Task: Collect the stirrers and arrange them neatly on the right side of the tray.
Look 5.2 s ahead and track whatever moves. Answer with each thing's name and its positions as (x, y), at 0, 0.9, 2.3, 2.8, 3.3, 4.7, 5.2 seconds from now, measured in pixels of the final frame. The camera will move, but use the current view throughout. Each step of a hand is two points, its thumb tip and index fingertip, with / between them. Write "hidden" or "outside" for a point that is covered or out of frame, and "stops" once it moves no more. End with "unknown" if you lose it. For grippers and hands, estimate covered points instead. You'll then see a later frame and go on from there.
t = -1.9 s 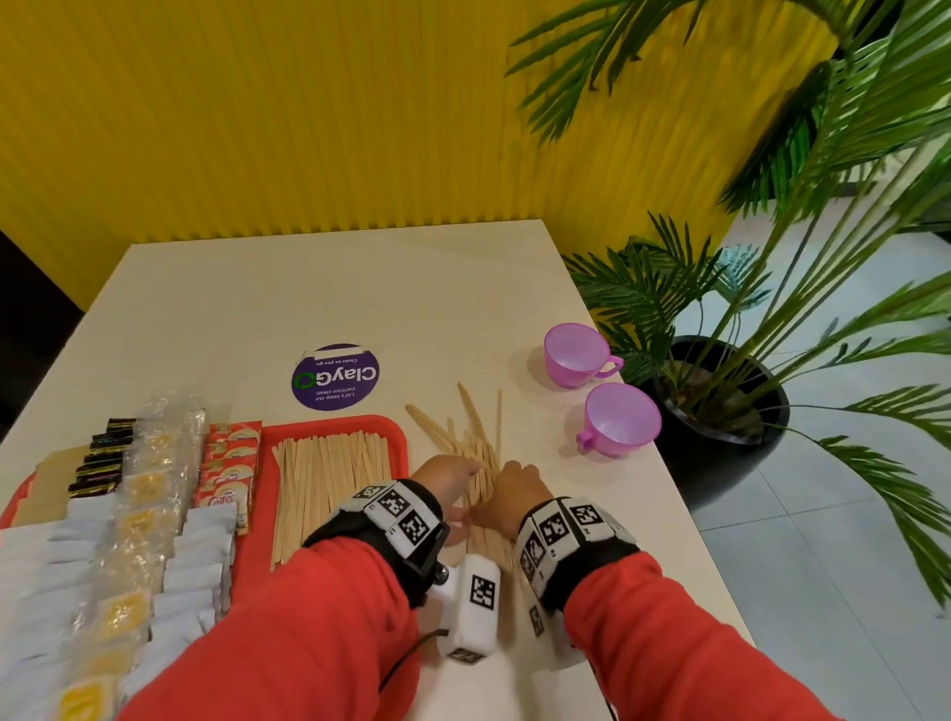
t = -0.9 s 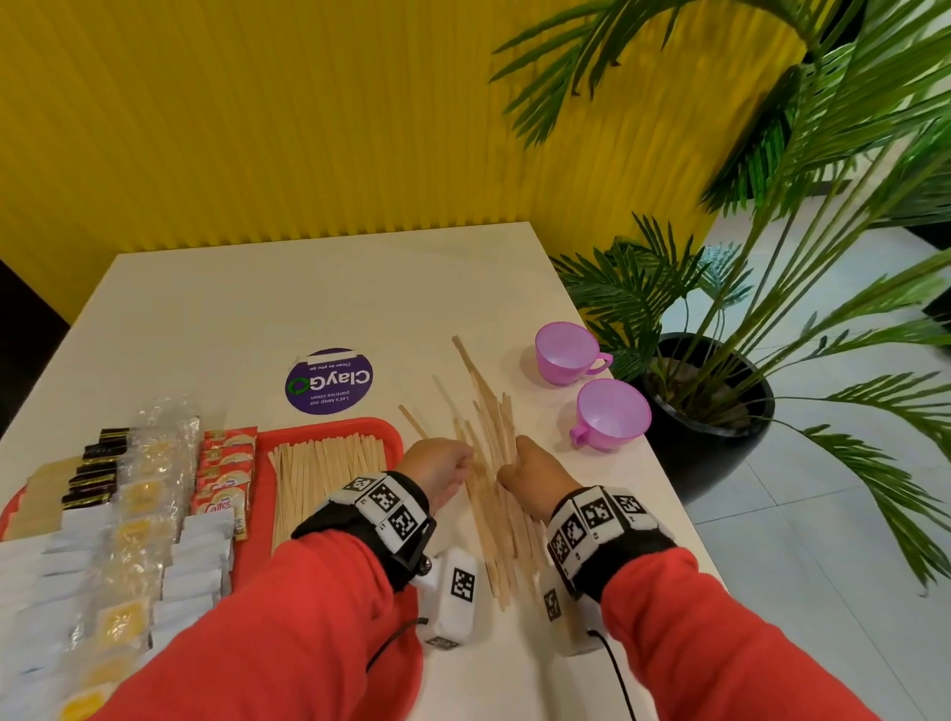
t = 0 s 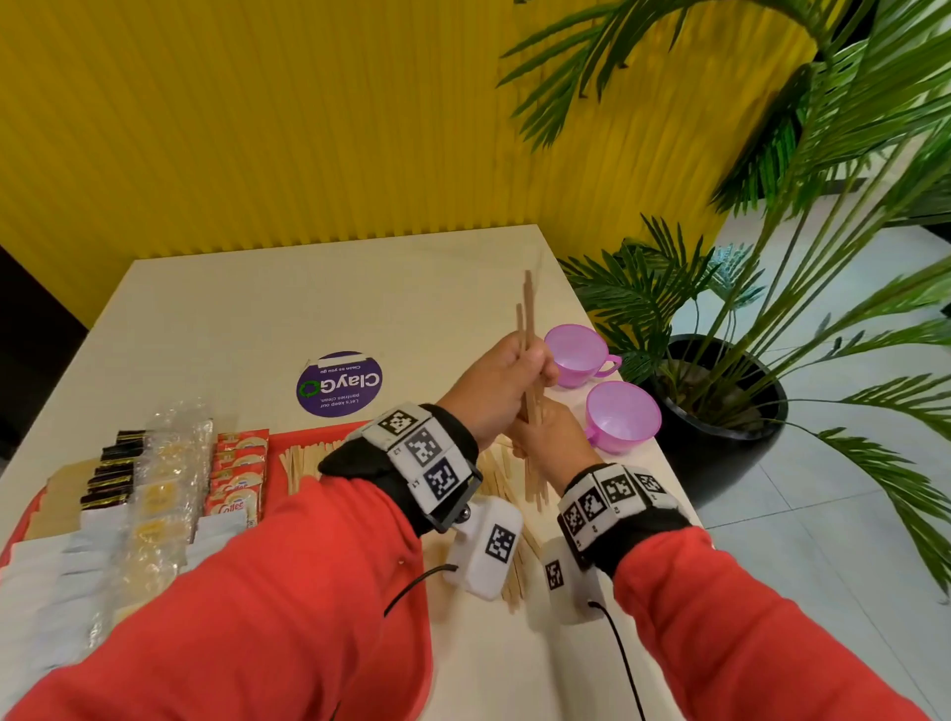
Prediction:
large bunch of wooden stirrers: (532, 389) (554, 426) (563, 427) (559, 433) (554, 422) (323, 629) (329, 635)
left hand: (534, 347)/(548, 361) (555, 428)/(567, 408) (585, 441)/(592, 425) (581, 450)/(593, 425) (573, 421)/(572, 417) (318, 608)/(305, 605) unknown
right hand: (501, 423)/(512, 428) (519, 463)/(518, 435) (531, 459)/(538, 433) (541, 456)/(540, 435) (528, 452)/(526, 434) (326, 632)/(327, 649) (347, 636)/(345, 640)

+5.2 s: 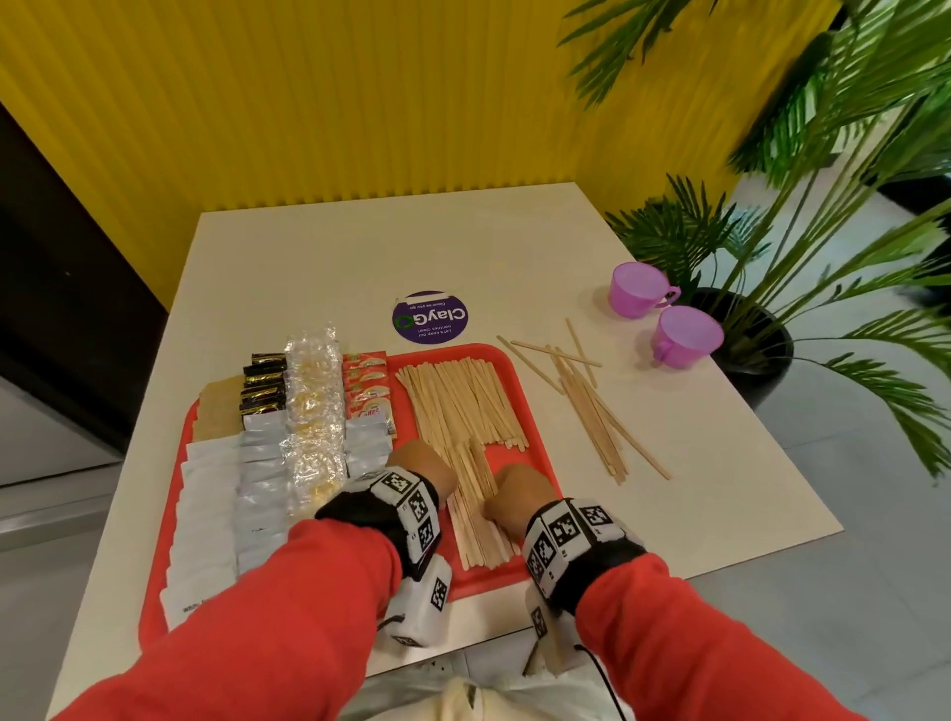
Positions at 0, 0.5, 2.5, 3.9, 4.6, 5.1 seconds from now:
right hand: (493, 503)/(494, 505) (495, 500)/(481, 484) (505, 520)/(497, 501) (480, 466)/(477, 434) (476, 459)/(469, 431) (464, 466)/(432, 441)

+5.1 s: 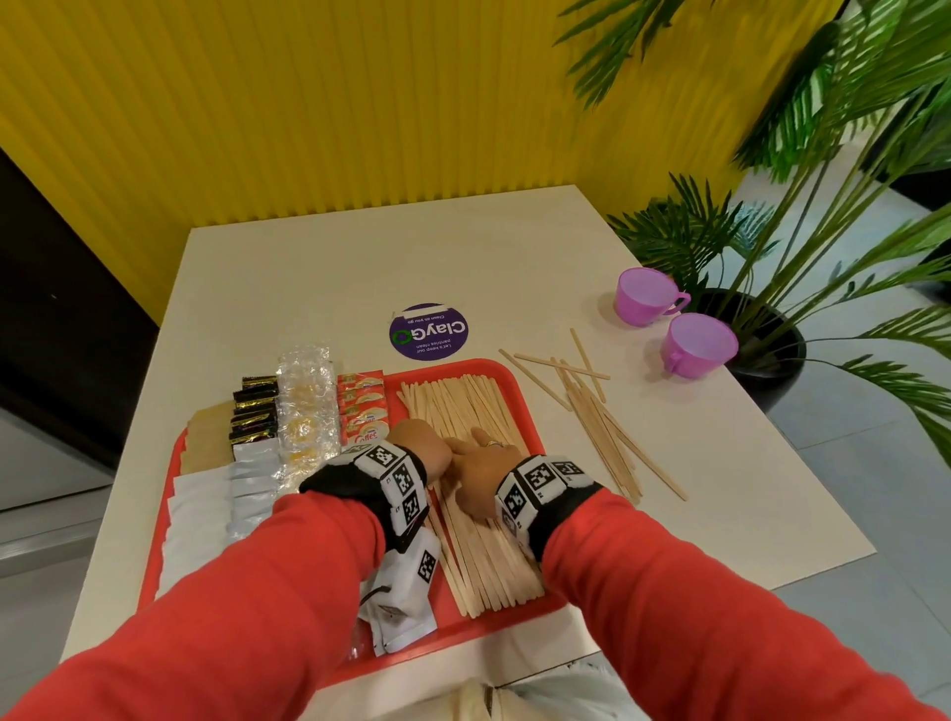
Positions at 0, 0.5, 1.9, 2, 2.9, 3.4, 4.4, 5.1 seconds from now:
small bunch of wooden stirrers: (594, 421) (594, 421) (587, 416) (597, 417) (532, 351) (504, 330) (513, 360) (585, 350)
right hand: (467, 493)/(433, 466) (508, 437)/(503, 404) (625, 448)/(619, 440) (631, 441)/(625, 435) (591, 389)/(596, 362) (572, 384)/(563, 387) (600, 386)/(589, 392) (590, 363)/(590, 349)

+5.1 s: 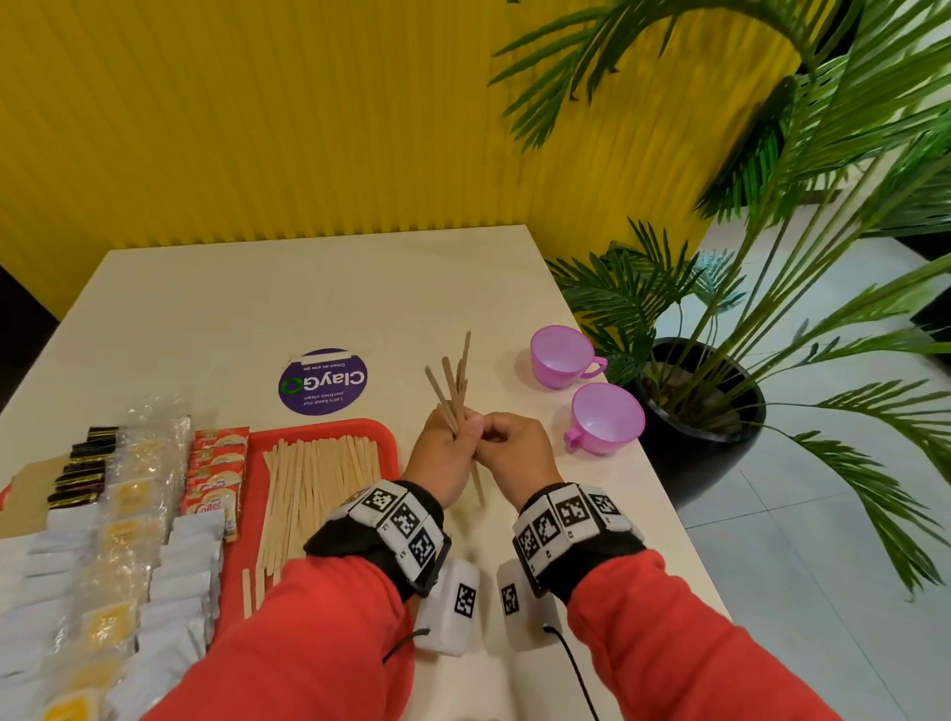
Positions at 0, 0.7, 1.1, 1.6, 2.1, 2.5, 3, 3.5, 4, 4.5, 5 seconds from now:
small bunch of wooden stirrers: (459, 425) (331, 402) (342, 410) (381, 422) (407, 433) (408, 429) (447, 423) (442, 421) (463, 432) (481, 428) (480, 453)
single wooden stirrer: hidden hidden hidden (482, 479) (479, 478) (496, 469) (471, 430) hidden hidden hidden hidden
left hand: (472, 410)/(480, 423) (334, 367)/(347, 395) (351, 375)/(364, 392) (388, 388)/(399, 402) (413, 399)/(423, 412) (412, 397)/(422, 405) (453, 396)/(457, 382) (452, 394)/(455, 399) (480, 422)/(486, 436) (502, 418)/(508, 425) (515, 449)/(496, 452)
right hand: (461, 441)/(453, 429) (442, 557)/(403, 530) (429, 551)/(395, 512) (491, 479)/(493, 469) (510, 478)/(502, 479) (516, 481)/(508, 480) (468, 450)/(468, 467) (453, 450)/(455, 436) (466, 471)/(472, 481) (476, 464)/(477, 461) (467, 507)/(470, 467)

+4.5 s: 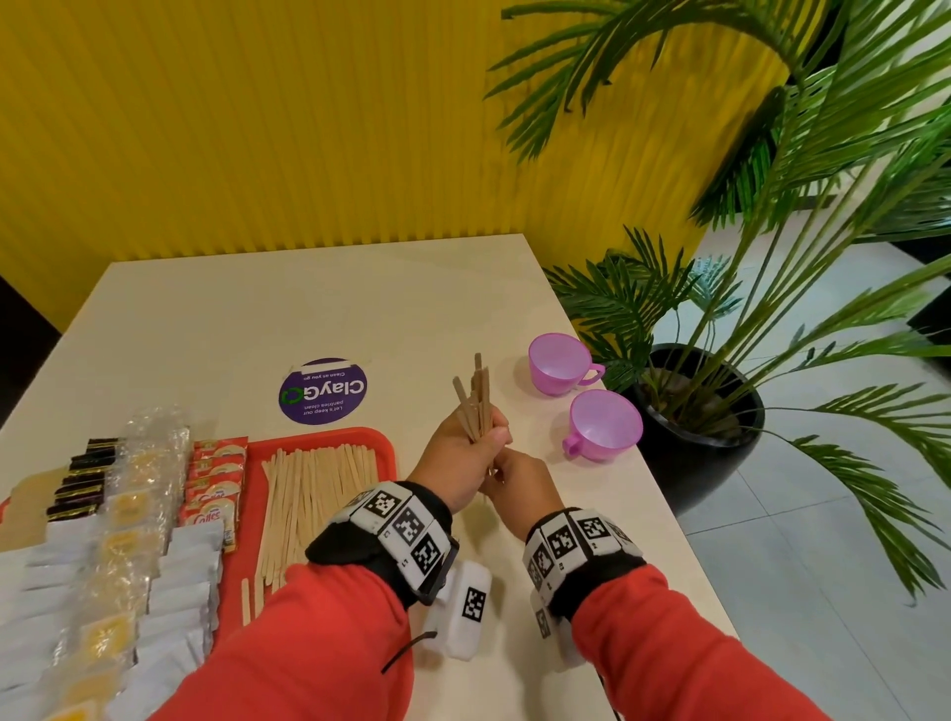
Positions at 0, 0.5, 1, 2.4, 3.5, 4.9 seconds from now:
small bunch of wooden stirrers: (480, 436) (479, 461) (494, 462) (394, 555) (289, 578) (303, 626)
left hand: (500, 426)/(506, 432) (514, 457)/(494, 460) (533, 470)/(506, 467) (400, 516)/(407, 524) (302, 531)/(306, 536) (324, 595)/(296, 590)
right hand: (476, 472)/(477, 469) (467, 515)/(469, 475) (487, 503)/(494, 475) (372, 551)/(359, 544) (311, 601)/(311, 600) (376, 631)/(366, 638)

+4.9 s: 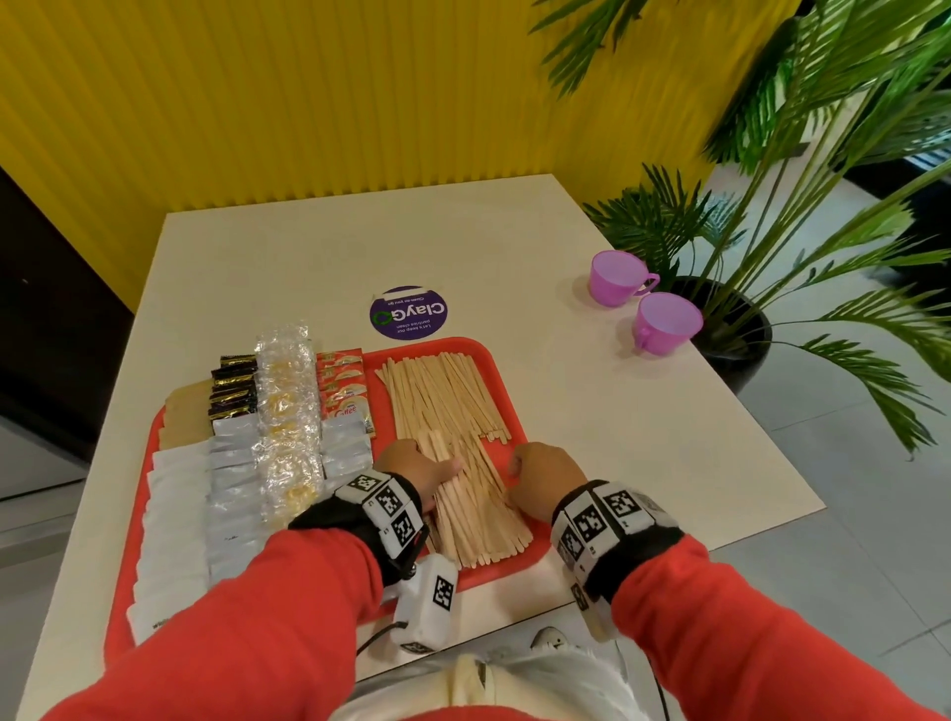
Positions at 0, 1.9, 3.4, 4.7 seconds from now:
left hand: (467, 459)/(433, 465) (416, 483)/(389, 452) (443, 481)/(441, 446) (436, 476)/(435, 460)
right hand: (517, 481)/(516, 481) (480, 518)/(463, 473) (508, 481)/(494, 463) (495, 439)/(481, 425)

